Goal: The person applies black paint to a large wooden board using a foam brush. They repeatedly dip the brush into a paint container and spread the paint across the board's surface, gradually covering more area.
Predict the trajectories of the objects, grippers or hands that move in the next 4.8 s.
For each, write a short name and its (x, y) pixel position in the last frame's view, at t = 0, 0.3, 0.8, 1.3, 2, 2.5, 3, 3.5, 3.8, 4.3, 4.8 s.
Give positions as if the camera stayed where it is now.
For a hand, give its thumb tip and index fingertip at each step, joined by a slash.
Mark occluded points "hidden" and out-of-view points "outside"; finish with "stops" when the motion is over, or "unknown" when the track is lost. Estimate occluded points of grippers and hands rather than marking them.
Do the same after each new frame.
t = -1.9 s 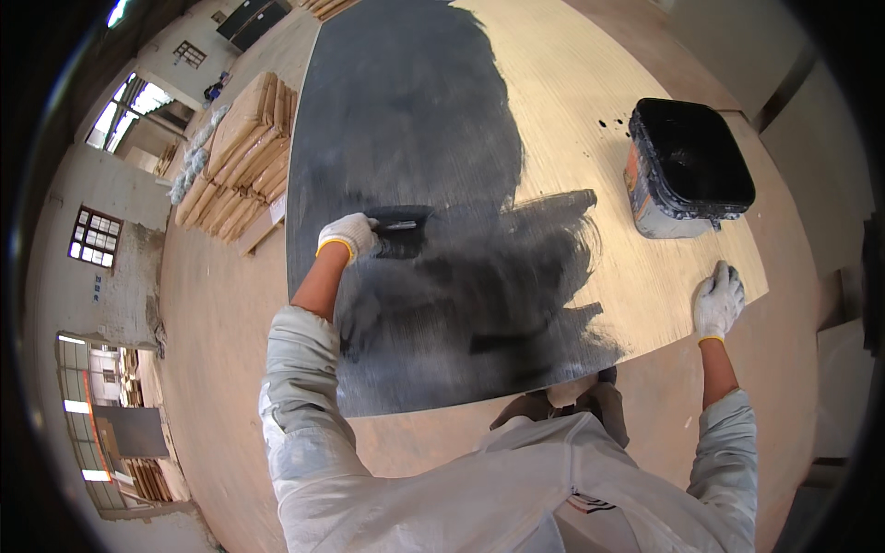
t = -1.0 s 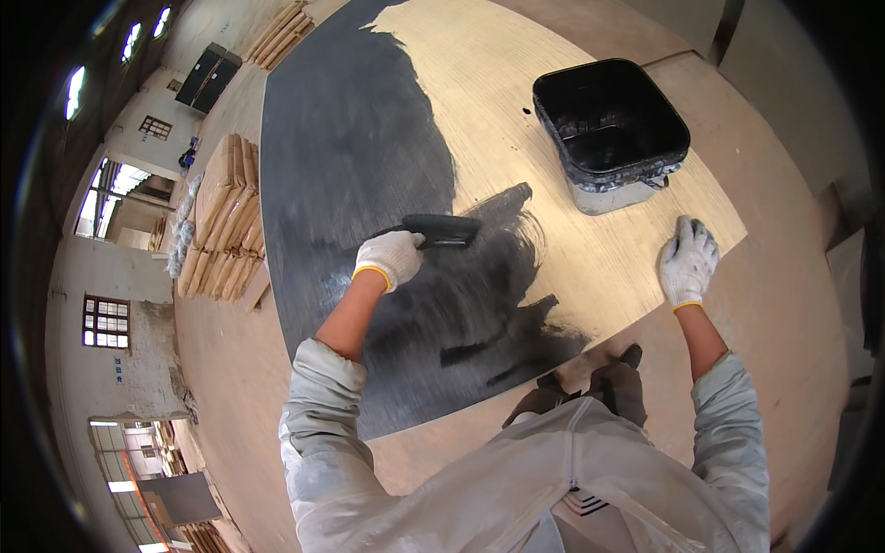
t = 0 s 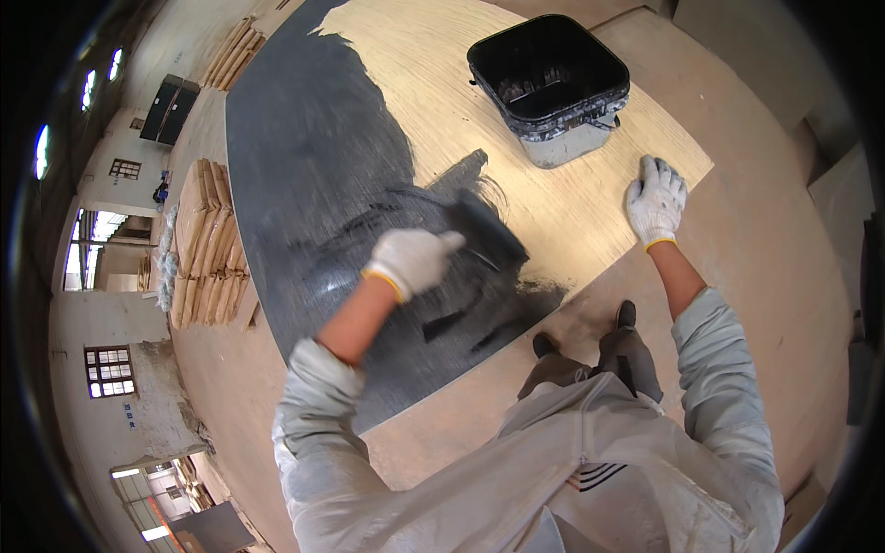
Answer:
wide black paint brush: (484, 238) (408, 199) (419, 191) (411, 169) (499, 284) (487, 266) (498, 305) (504, 298) (479, 261) (558, 247) (651, 230)
left hand: (436, 257)/(450, 240) (375, 222)/(387, 203) (373, 207)/(389, 189) (373, 189)/(386, 172) (455, 307)/(471, 281) (456, 304)/(464, 279) (465, 336)/(467, 310) (505, 328)/(488, 315) (490, 297)/(469, 293) (595, 265)/(563, 275) (676, 223)/(667, 214)
right hand: (638, 179)/(647, 156) (629, 178)/(637, 157) (628, 183)/(638, 160) (629, 184)/(639, 160) (625, 182)/(634, 157) (641, 235)/(653, 201) (700, 312)/(712, 288) (710, 269)/(716, 242) (709, 235)/(707, 208) (701, 112)/(689, 108) (707, 113)/(692, 123)

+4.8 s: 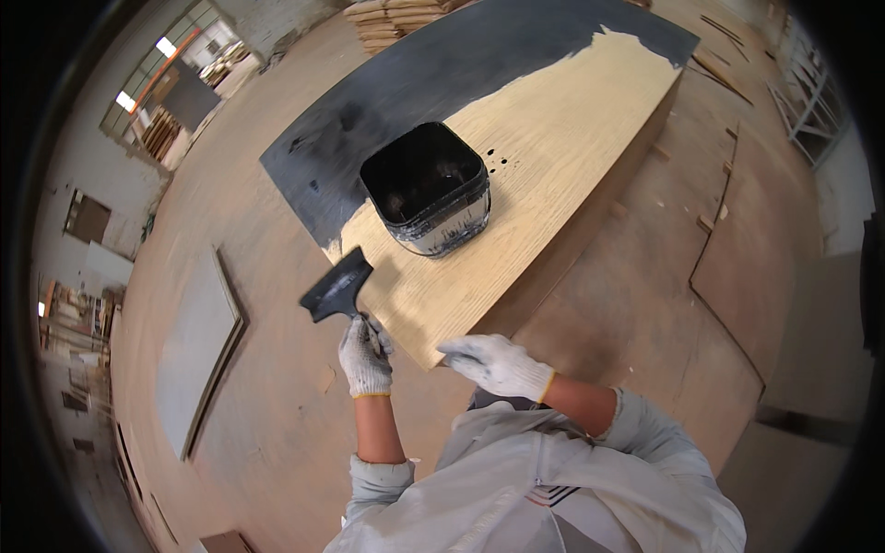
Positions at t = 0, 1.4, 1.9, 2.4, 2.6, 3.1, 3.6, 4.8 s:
wide black paint brush: (339, 289) (602, 58) (627, 32) (625, 57) (624, 60) (637, 42) (540, 100) (524, 185)
square bucket of black paint: (427, 188) (480, 116) (608, 48) (636, 49) (628, 48) stops
left hand: (354, 318)/(365, 313) (457, 141)/(456, 137) (586, 50)/(586, 56) (614, 48)/(615, 55) (611, 49)/(614, 57) (598, 71)/(585, 84) (492, 329)/(482, 326) (544, 416)/(548, 416)
right hand: (450, 360)/(442, 343) (623, 84)/(618, 85) (657, 41)/(650, 33) (640, 55)/(638, 56) (636, 52)/(637, 54) (645, 24)/(638, 24) (573, 82)/(554, 76) (559, 163)/(540, 165)

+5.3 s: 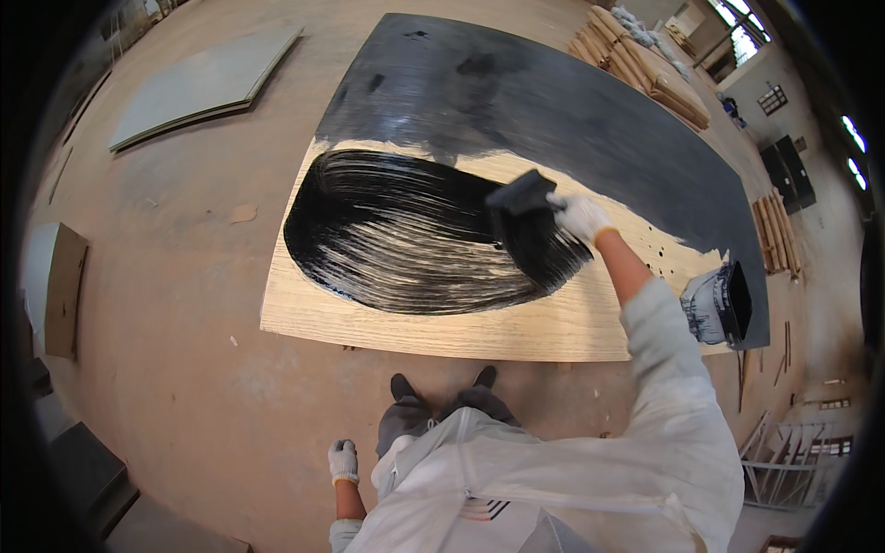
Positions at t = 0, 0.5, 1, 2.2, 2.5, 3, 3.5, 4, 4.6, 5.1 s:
wide black paint brush: (524, 198) (609, 211) (396, 297) (448, 334) (364, 259) (424, 254) (486, 211) (475, 172) (350, 151) (344, 179)
left hand: (349, 440)/(352, 441) (364, 465)/(367, 465) (339, 447)/(342, 450) (329, 434)/(333, 436) (282, 441)/(285, 443) (291, 463)/(293, 463) (279, 426)/(282, 427) (300, 447)/(303, 448) (302, 443)/(305, 444) (312, 472)/(316, 474)
right hand: (560, 214)/(550, 201) (611, 230)/(611, 228) (443, 336)/(433, 308) (472, 387)/(474, 353) (396, 288)/(403, 279) (450, 278)/(456, 267) (508, 239)/(512, 230) (485, 188)/(488, 186) (351, 175)/(358, 172) (379, 177)/(365, 166)

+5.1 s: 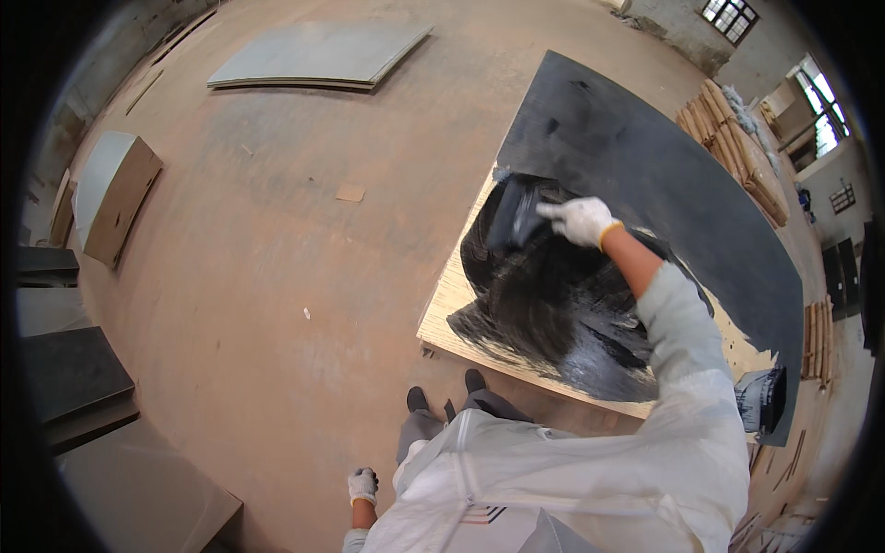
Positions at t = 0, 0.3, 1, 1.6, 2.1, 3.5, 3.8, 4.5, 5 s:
wide black paint brush: (519, 213) (487, 201) (462, 276) (471, 278) (499, 226) (477, 300) (462, 316) (477, 317) (488, 310)
left hand: (369, 466)/(372, 468) (381, 480)/(384, 482) (412, 488)/(414, 489) (407, 500)/(411, 501) (412, 514)/(415, 514) (456, 505)/(456, 506) (459, 510)/(463, 509) (471, 513)/(474, 513) (481, 517)/(484, 518)
right hand: (554, 225)/(540, 208) (526, 214)/(512, 198) (503, 275)/(495, 271) (501, 293)/(491, 275) (530, 232)/(521, 213) (516, 259)/(487, 276) (485, 271)/(463, 293) (511, 268)/(487, 290) (529, 267)/(509, 282)

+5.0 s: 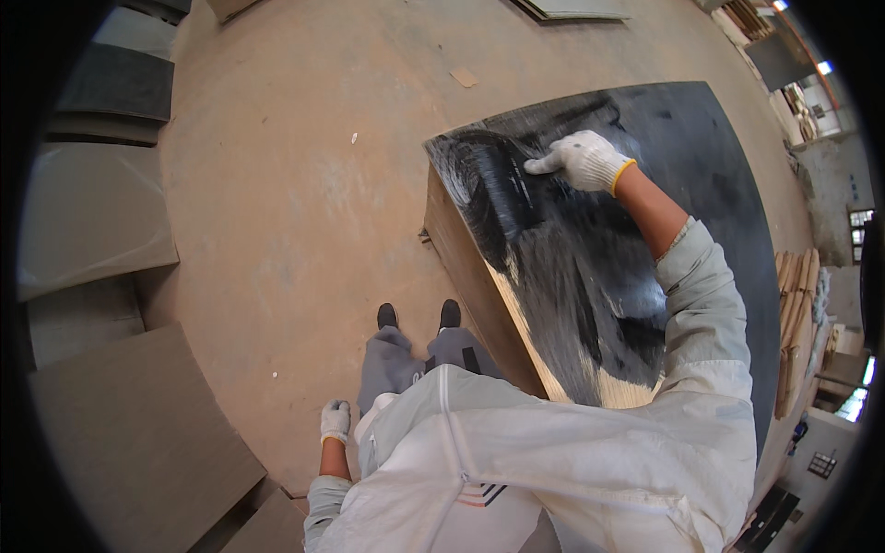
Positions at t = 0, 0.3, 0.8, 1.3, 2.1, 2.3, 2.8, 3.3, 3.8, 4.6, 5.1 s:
wide black paint brush: (501, 182) (541, 284) (549, 297) (580, 394) (575, 366) (581, 410) (587, 444) (612, 439) (603, 445) (608, 350) (583, 380)
left hand: (345, 401)/(348, 404) (350, 411)/(353, 413) (366, 442)/(369, 443) (384, 452)/(384, 454) (387, 448)/(387, 449) (397, 455)/(398, 457) (405, 470)/(406, 471) (405, 474)/(406, 476) (392, 454)/(394, 455) (428, 450)/(429, 445) (540, 437)/(558, 399)
right hand: (563, 173)/(536, 174) (584, 253)/(553, 260) (590, 277)/(566, 277) (619, 384)/(597, 386) (600, 370)/(608, 354) (599, 414)/(613, 397) (617, 437)/(609, 427) (634, 435)/(643, 422) (640, 438)/(623, 439) (631, 361)/(629, 340) (551, 399)/(570, 375)

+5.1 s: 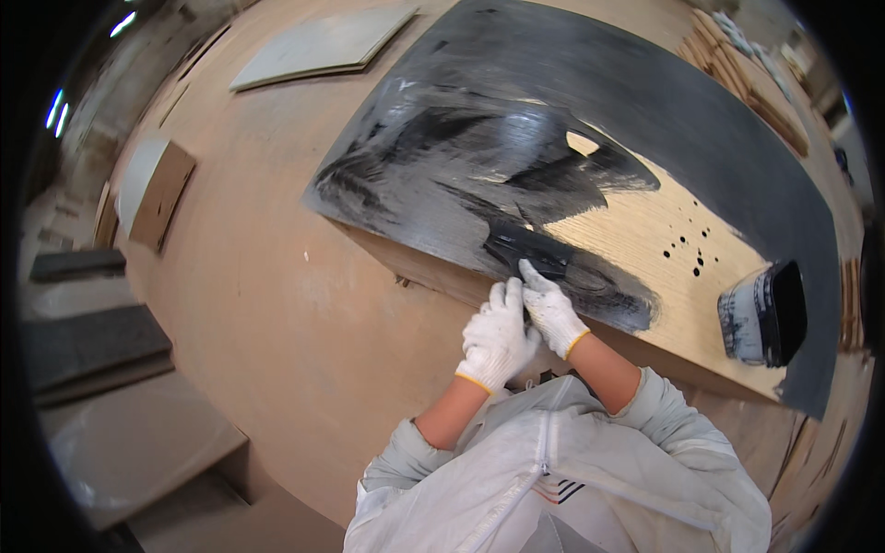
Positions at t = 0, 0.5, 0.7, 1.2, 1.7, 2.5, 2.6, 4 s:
wide black paint brush: (527, 250) (381, 234) (405, 250) (420, 253) (473, 187) (550, 270) (550, 264) (600, 252)
left hand: (531, 324)/(514, 280) (367, 270)/(369, 252) (383, 288)/(383, 267) (405, 296)/(400, 271) (464, 217)/(464, 203) (520, 287)/(518, 272) (527, 286)/(522, 272) (581, 254)/(580, 240)
right hand: (520, 289)/(526, 261) (624, 348)/(628, 324) (632, 360)/(636, 337) (631, 359)/(634, 335) (679, 365)/(685, 350) (695, 351)/(705, 333) (694, 351)/(704, 334) (688, 344)/(698, 332)

